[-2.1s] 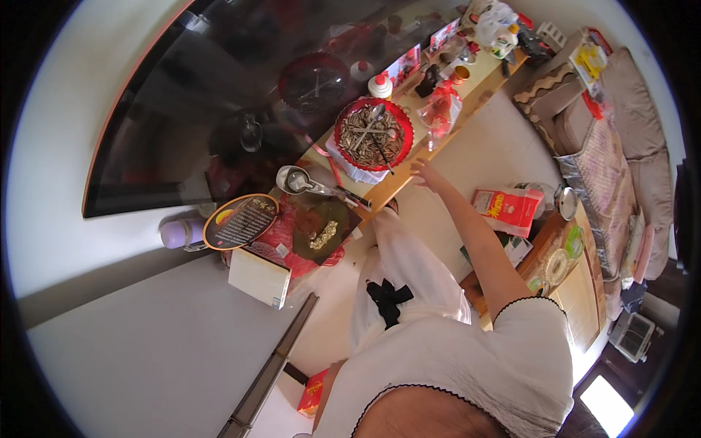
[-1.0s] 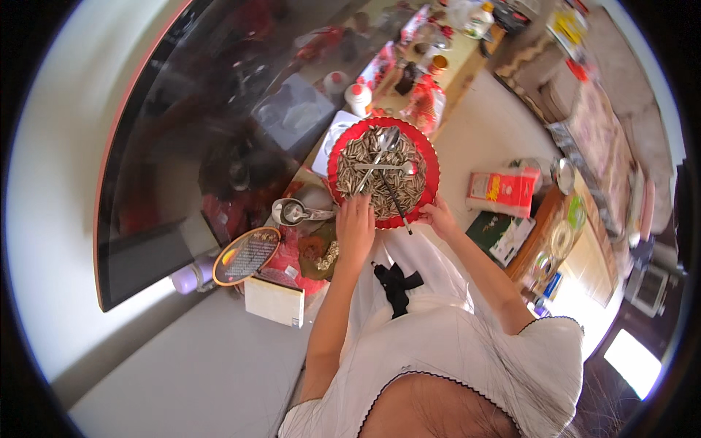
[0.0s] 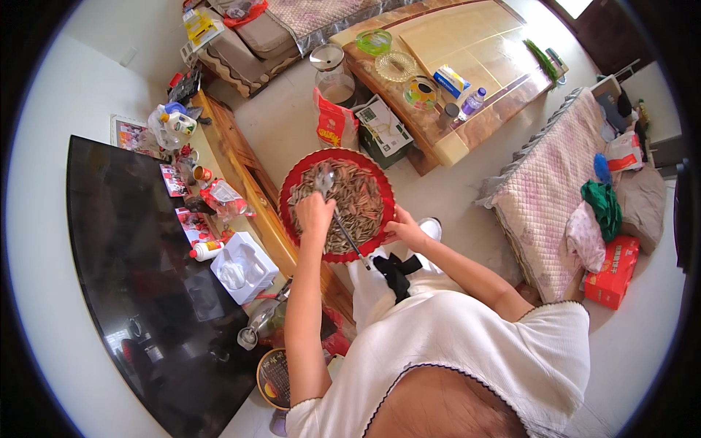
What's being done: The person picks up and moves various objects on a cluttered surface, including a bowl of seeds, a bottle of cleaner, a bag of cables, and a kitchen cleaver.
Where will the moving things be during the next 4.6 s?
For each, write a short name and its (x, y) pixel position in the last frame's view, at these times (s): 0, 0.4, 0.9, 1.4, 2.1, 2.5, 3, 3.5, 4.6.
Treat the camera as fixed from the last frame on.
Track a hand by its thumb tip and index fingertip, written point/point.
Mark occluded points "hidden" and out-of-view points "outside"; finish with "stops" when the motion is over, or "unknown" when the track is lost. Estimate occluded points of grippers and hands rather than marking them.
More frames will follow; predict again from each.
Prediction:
red bowl of sunflower seeds: (336, 205) (422, 174) (457, 142) (481, 100) (459, 58) (434, 57) (436, 48) stops
metal spoons: (324, 188) (399, 159) (435, 120) (457, 55) (459, 109) (470, 116) (470, 65) (479, 49) (434, 58)
thin black stick: (349, 238) (415, 213) (445, 178) (466, 112) (505, 144) (516, 143) (507, 97) (499, 81) (496, 72)
left hand: (330, 198)/(320, 201) (414, 164)/(403, 169) (453, 119)/(443, 126) (472, 53)/(473, 63) (471, 103)/(477, 106) (480, 115)/(485, 118) (480, 72)/(479, 71) (484, 59)/(488, 63) (435, 65)/(431, 67)
right hand: (386, 225)/(380, 201) (458, 199)/(453, 181) (488, 175)/(482, 159) (505, 136)/(499, 125) (480, 77)/(475, 71) (453, 72)/(448, 67) (470, 62)/(465, 70) (483, 52)/(481, 58) (498, 70)/(497, 73)

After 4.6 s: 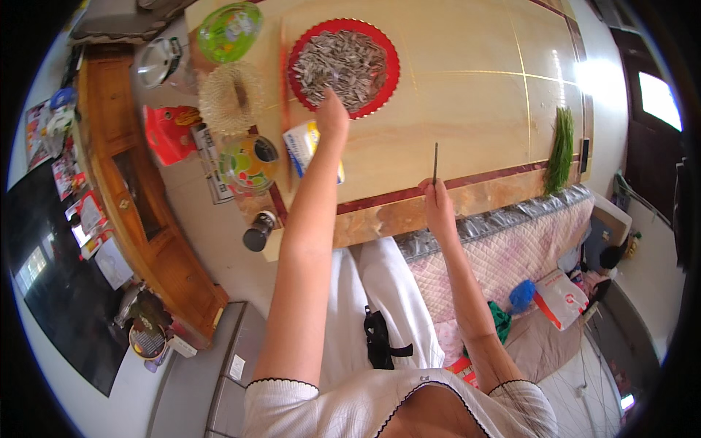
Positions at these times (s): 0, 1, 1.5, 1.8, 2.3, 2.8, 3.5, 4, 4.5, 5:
metal spoons: (328, 88) (300, 106) (300, 106) (300, 106) hidden hidden hidden hidden hidden hidden
left hand: (333, 95)/(328, 92) (310, 319)/(304, 308) (328, 341)/(327, 339) (265, 317)/(264, 311) (247, 328)/(247, 326) (175, 297)/(175, 293) (150, 267)/(155, 274) (143, 262)/(149, 269) (136, 270)/(143, 272) (136, 265)/(145, 271)
right hand: (430, 182)/(426, 181) (365, 94)/(363, 82) (442, 241)/(443, 244) (379, 241)/(381, 241) (268, 266)/(271, 264) (209, 213)/(212, 214) (200, 254)/(206, 255) (186, 271)/(192, 272) (172, 252)/(178, 255) (164, 252)/(170, 255)

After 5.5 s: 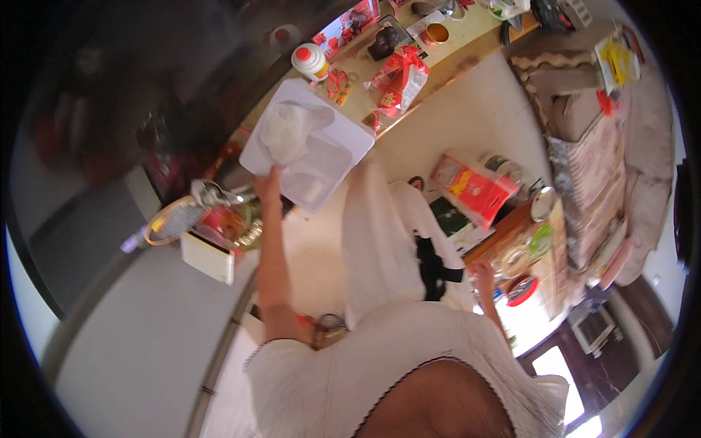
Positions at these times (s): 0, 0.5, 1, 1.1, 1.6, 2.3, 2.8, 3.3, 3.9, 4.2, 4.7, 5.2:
white plastic compartment tray: (307, 145) (457, 244) (532, 280) (537, 279) (558, 256) (556, 255) (551, 242) (450, 196) (311, 162) (291, 149) (281, 144) (289, 133)
left hand: (275, 163)/(265, 163) (384, 171)/(374, 141) (486, 192)/(466, 143) (520, 208)/(499, 158) (563, 209)/(534, 143) (513, 225)/(509, 190) (515, 218)/(500, 178) (390, 191)/(386, 171) (292, 181)/(287, 172) (280, 174)/(278, 168) (279, 178)/(272, 177) (321, 68)/(302, 48)
right hand: (477, 261)/(473, 261) (521, 239)/(496, 201) (569, 277)/(560, 245) (577, 274)/(568, 242) (593, 252)/(584, 224) (585, 206)/(571, 185) (573, 182)/(555, 165) (506, 163)/(487, 157) (359, 148)/(360, 137) (324, 143)/(325, 128) (322, 135)/(333, 113) (412, 126)/(425, 112)

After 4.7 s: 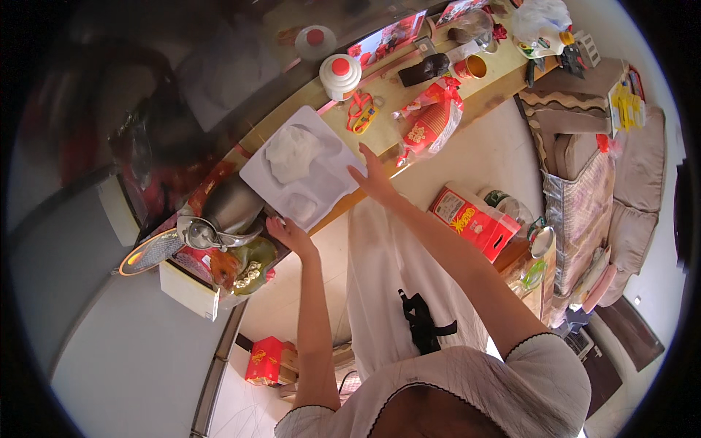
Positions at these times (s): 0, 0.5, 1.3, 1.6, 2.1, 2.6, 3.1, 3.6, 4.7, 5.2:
white bottle with red cap: (341, 77) (346, 68) (343, 134) (351, 192) (357, 224) (354, 176) (356, 146) (373, 122) (367, 112) (365, 113)
red ribbon: (360, 109) (360, 109) (360, 109) (367, 106) (383, 108) (376, 113) (378, 119) (379, 148) (385, 137) (383, 130)
left hand: (290, 204)/(279, 201) (370, 85)/(353, 56) (340, 154)/(327, 146) (350, 219)/(336, 207) (357, 258)/(342, 250) (353, 205)/(337, 194) (352, 167)/(338, 159) (373, 128)/(365, 124) (365, 114)/(352, 112) (377, 170)/(361, 150)
right hand: (349, 162)/(363, 139) (453, 169)/(468, 155) (401, 159)/(399, 139) (369, 136)/(360, 120) (356, 109)/(347, 89) (377, 162)/(371, 142) (380, 150)/(374, 130) (387, 168)/(388, 161) (370, 176)/(374, 156) (435, 165)/(456, 151)

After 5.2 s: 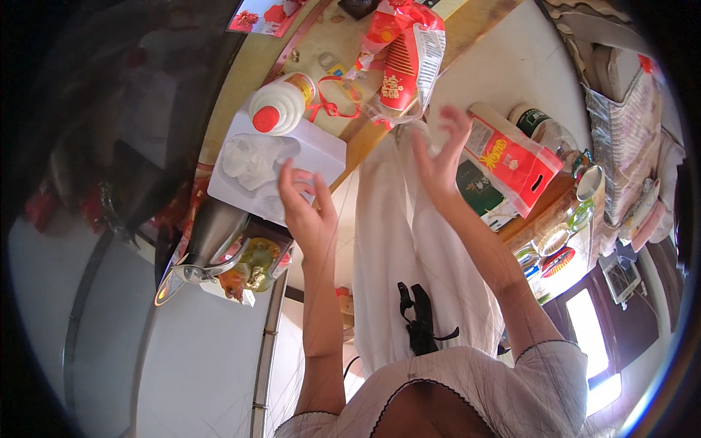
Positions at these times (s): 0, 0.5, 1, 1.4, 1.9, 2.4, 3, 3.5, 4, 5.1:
bag of red paper cups: (403, 60) (414, 64) (406, 75) (339, 65) (353, 46) stops
left hand: (323, 174)/(293, 157) (372, 127)/(356, 105) (380, 108)/(377, 101) (354, 100)/(347, 98) (354, 77)/(330, 77) (403, 174)/(394, 157) (382, 155)/(378, 112) outside outside outside
right hand: (414, 129)/(442, 102) (443, 96)/(449, 75) (439, 103)/(436, 83) (364, 79)/(381, 36) (408, 115)/(417, 83) (458, 191)/(455, 181) (519, 201)/(516, 202) (581, 148)/(577, 147) (587, 196)/(583, 199) (589, 182)/(584, 181)

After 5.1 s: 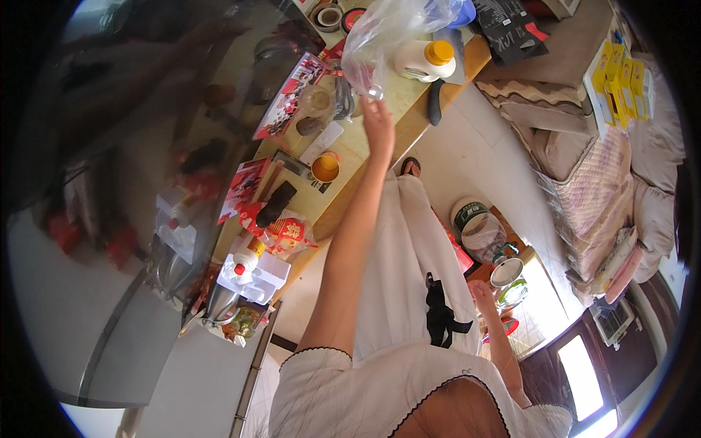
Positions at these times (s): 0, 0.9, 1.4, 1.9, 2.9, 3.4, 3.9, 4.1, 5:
clear bag with black cable: (343, 99) (340, 90) (354, 113) (348, 131) (335, 154) (342, 168) (361, 139) (353, 110) (338, 95)
left hand: (381, 99)/(369, 93) (346, 106)/(337, 102) (356, 122)/(350, 130) (351, 166)/(356, 173) (353, 225)/(355, 214) (343, 224)/(339, 212) (363, 163)/(364, 172) (360, 125)/(360, 136) (382, 179)/(388, 189)
right hand: (472, 283)/(468, 283) (470, 296)/(465, 296) (471, 283)/(468, 284) (470, 279)/(467, 278) (468, 276)/(463, 277) (465, 277)/(461, 276) (463, 278)/(460, 276) (461, 280)/(458, 278) (475, 267)/(475, 271)

